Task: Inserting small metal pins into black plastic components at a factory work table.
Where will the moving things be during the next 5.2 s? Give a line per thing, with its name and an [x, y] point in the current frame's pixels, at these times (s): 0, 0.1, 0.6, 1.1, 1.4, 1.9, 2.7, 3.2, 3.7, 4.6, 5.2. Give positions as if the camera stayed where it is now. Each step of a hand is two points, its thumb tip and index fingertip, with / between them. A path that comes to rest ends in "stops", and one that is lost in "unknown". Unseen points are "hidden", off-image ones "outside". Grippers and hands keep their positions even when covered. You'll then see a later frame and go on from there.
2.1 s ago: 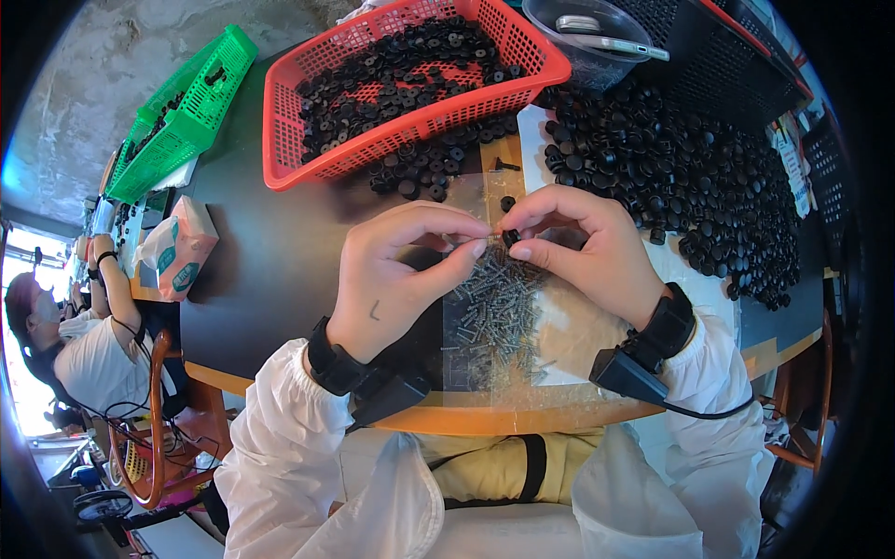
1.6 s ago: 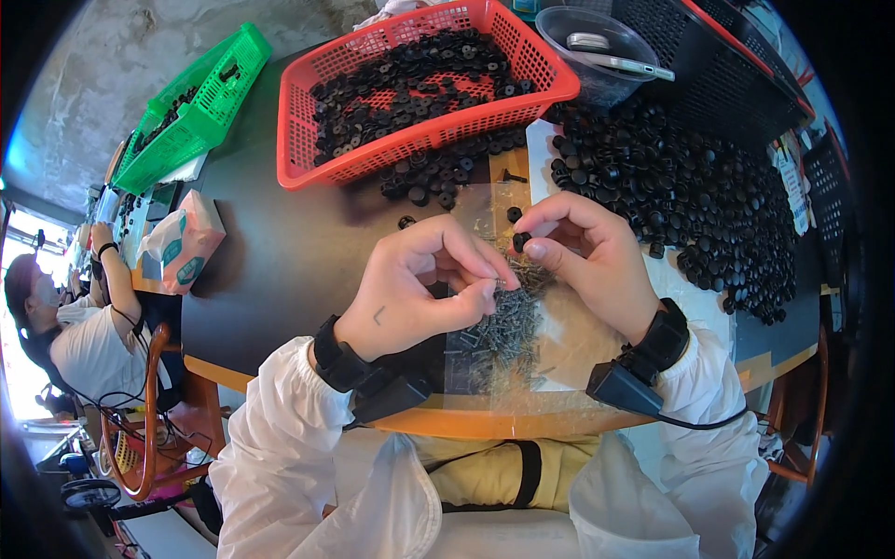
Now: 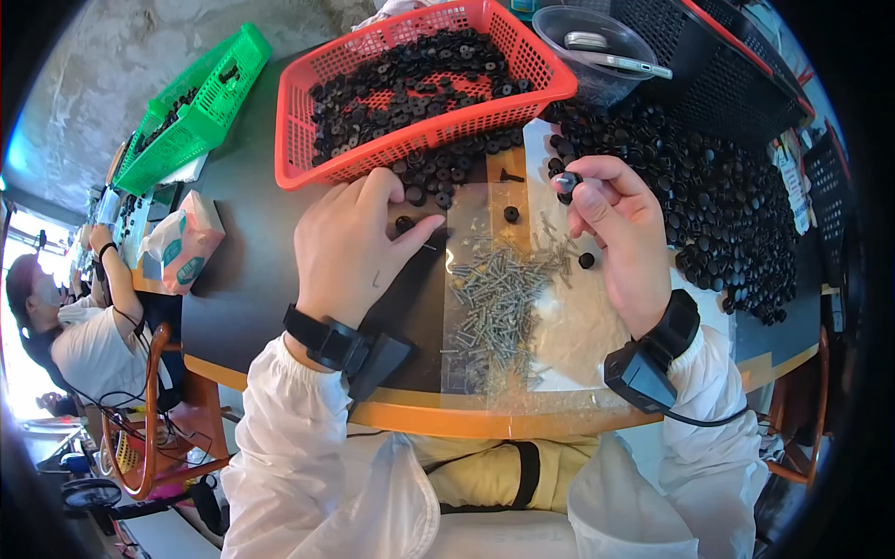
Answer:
small black plastic wheel: [566, 183] [562, 185] [505, 242] [501, 255] [500, 258] [502, 254] [501, 264] [501, 263] [504, 279] [507, 257] hidden
round black plastic part: [404, 224] [401, 223] [485, 243] [484, 256] [482, 259] [482, 260] [482, 261] [485, 263] [490, 278] hidden hidden
small metal pin: [557, 180] [551, 182] [494, 243] hidden hidden hidden hidden hidden hidden hidden hidden
left hand: [426, 225]/[406, 200] [411, 229]/[383, 211] [483, 265]/[486, 231] [496, 285]/[485, 234] [497, 293]/[475, 240] unknown
right hand: [579, 185]/[567, 166] [568, 194]/[560, 175] [501, 261]/[508, 234] [501, 271]/[507, 245] [502, 273]/[503, 244] [504, 271]/[508, 243] [507, 281]/[492, 245] [508, 278]/[512, 236] [505, 286]/[486, 239] [518, 286]/[508, 240] [695, 158]/[699, 110]

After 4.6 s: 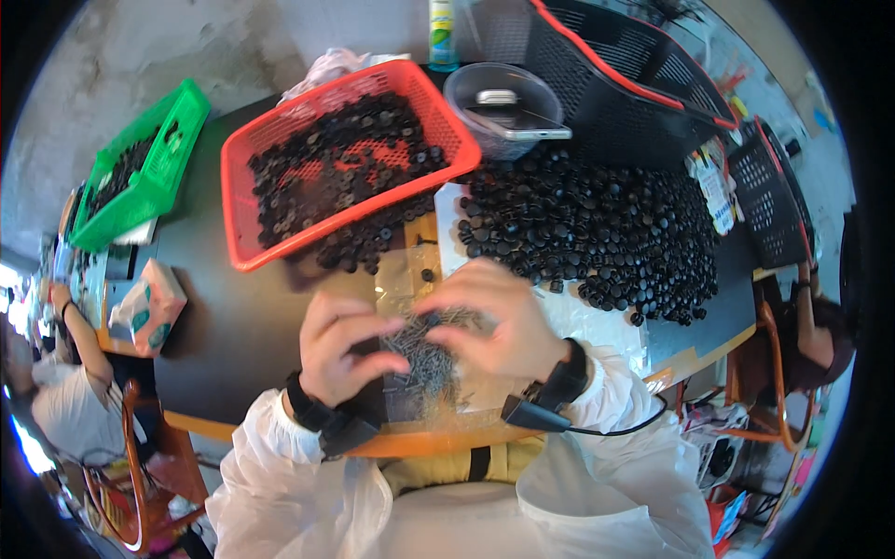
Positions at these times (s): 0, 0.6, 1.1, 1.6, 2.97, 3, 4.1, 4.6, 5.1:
small black plastic wheel: [427, 275] [427, 275] [430, 276] [444, 277] [429, 315] [429, 308] [418, 319] [421, 317] [419, 324]
small metal pin: hidden [370, 308] [370, 308] hidden [434, 319] [433, 312] hidden hidden hidden
left hand: [410, 362]/[395, 324] [339, 277]/[324, 255] [340, 287]/[338, 268] [370, 316]/[366, 307] [378, 304]/[358, 281] [364, 292]/[341, 269] [411, 336]/[399, 307] [414, 340]/[398, 310] [417, 341]/[405, 314]
right hand: [440, 340]/[428, 308] [600, 206]/[605, 163] [448, 287]/[439, 263] [457, 288]/[450, 266] [437, 328]/[436, 304] [438, 323]/[438, 299] [427, 336]/[426, 312] [429, 333]/[428, 309] [425, 340]/[426, 314]

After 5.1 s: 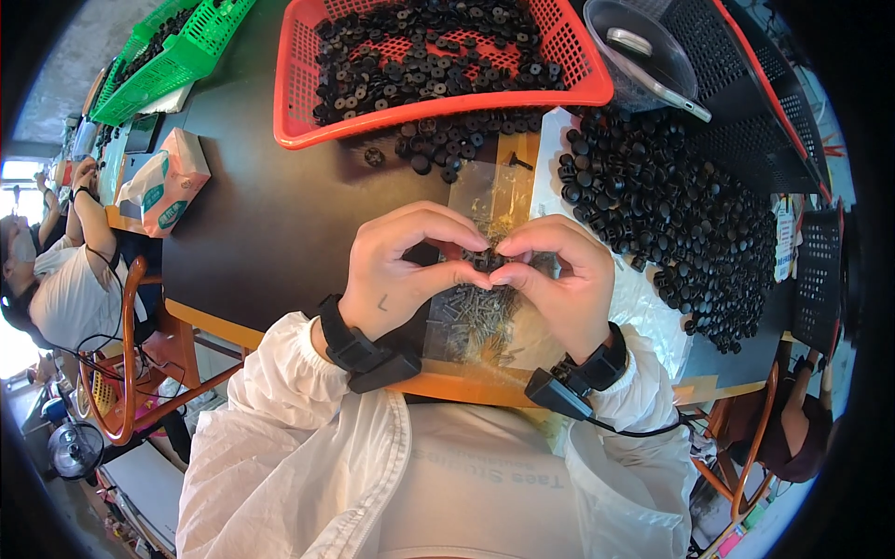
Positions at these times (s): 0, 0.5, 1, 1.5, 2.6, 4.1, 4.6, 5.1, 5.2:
small black plastic wheel: [495, 260] [494, 258] [500, 263] [502, 282] [512, 340] hidden hidden hidden hidden
round black plastic part: [480, 261] [477, 260] [485, 264] [489, 280] [502, 337] hidden hidden hidden hidden
left hand: [481, 276]/[477, 241] [479, 277]/[469, 241] [482, 279]/[475, 246] [479, 288]/[490, 256] [499, 363]/[519, 320] [375, 169]/[365, 148] [380, 170]/[372, 154] stops
right hand: [490, 277]/[502, 248] [495, 280]/[496, 256] [499, 277]/[500, 245] [494, 292]/[484, 259] [501, 361]/[494, 344] unknown

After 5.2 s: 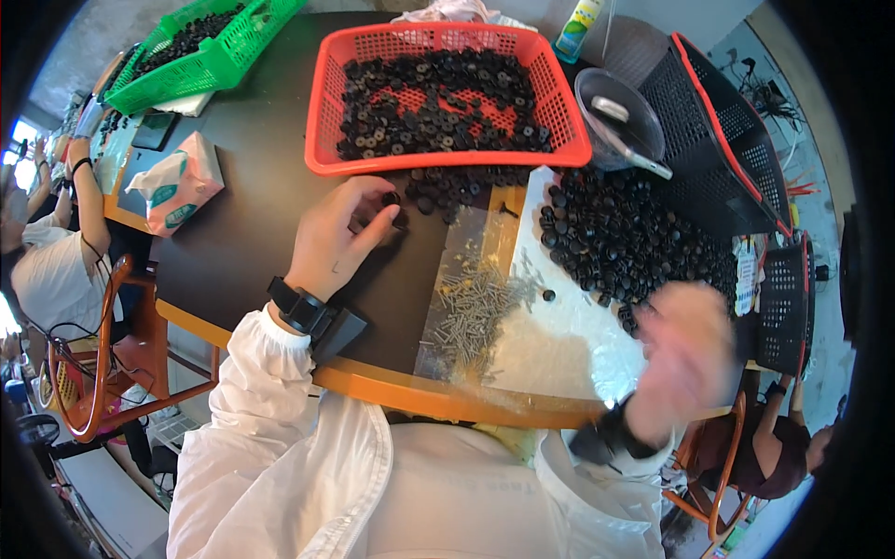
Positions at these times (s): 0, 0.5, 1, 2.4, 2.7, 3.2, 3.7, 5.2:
small black plastic wheel: [548, 295] [544, 298] [526, 294] [496, 286] [492, 289] [508, 279] [508, 277] [486, 291]
round black plastic part: [390, 200] [413, 234] hidden hidden hidden hidden hidden [473, 289]
small metal pin: hidden hidden [455, 282] [481, 281] [483, 288] [498, 277] [498, 274] hidden
left hand: [391, 212]/[390, 191] [413, 247]/[421, 221] [444, 286]/[449, 274] [465, 293]/[469, 275] [472, 298]/[466, 278] [438, 259]/[422, 233] [433, 250]/[436, 225] [468, 306]/[470, 272]
right hand: [639, 359]/[646, 333] [547, 308]/[554, 290] [528, 304]/[532, 285] [495, 299]/[498, 274] [490, 303]/[493, 276] [502, 296]/[506, 271] [503, 292]/[512, 268] [480, 305]/[493, 279]

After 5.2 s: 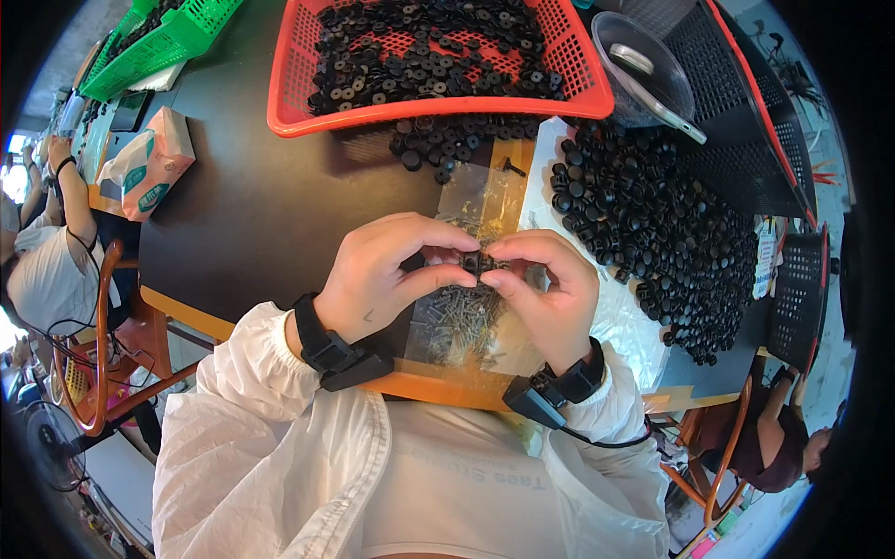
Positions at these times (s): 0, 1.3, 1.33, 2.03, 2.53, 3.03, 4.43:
small black plastic wheel: [488, 263] [476, 314] [476, 315] hidden hidden hidden hidden
round black plastic part: [471, 263] [468, 316] [469, 318] hidden hidden hidden hidden
left hand: [466, 282]/[467, 242] [447, 307]/[473, 299] [445, 310]/[472, 301] [391, 187]/[388, 163] [414, 172]/[412, 152] [417, 193]/[417, 165] [424, 199]/[423, 172]
right hand: [481, 280]/[496, 251] [470, 326]/[467, 293] [469, 325]/[467, 295] [652, 236]/[662, 207] [591, 240]/[600, 227] [544, 234]/[547, 226] [516, 230]/[517, 218]

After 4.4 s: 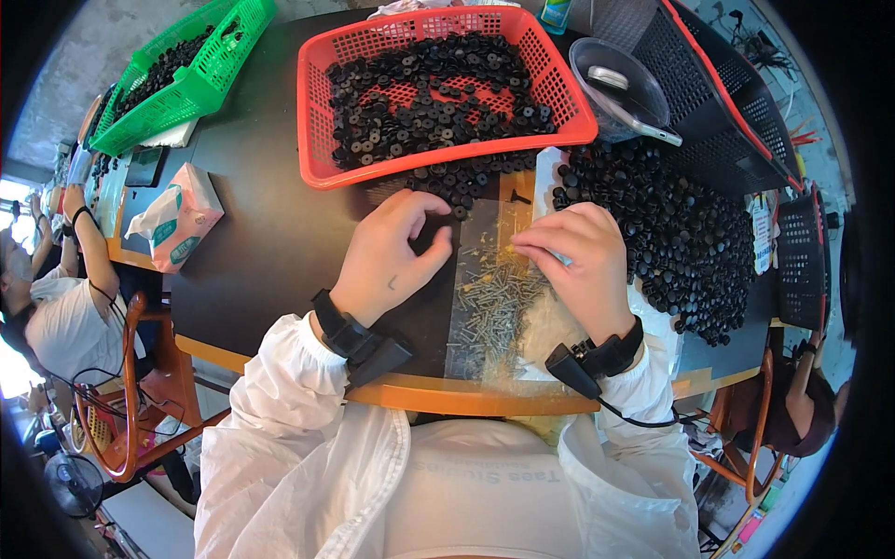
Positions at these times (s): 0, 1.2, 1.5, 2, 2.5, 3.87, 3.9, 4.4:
round black plastic part: hidden [467, 257] [469, 260] [450, 237] [468, 252] [473, 263] [473, 263] [478, 269]
small metal pin: [513, 247] hidden hidden [492, 252] [483, 259] hidden hidden hidden
left hand: [444, 235]/[441, 211] [480, 267]/[475, 245] [483, 277]/[482, 249] [457, 250]/[465, 209] [465, 268]/[481, 233] [472, 279]/[473, 246] stops
right hand: [528, 251]/[528, 241] [510, 259]/[489, 251] [504, 267]/[495, 231] [503, 269]/[508, 243] [491, 281]/[493, 253] [491, 285]/[496, 256] stops

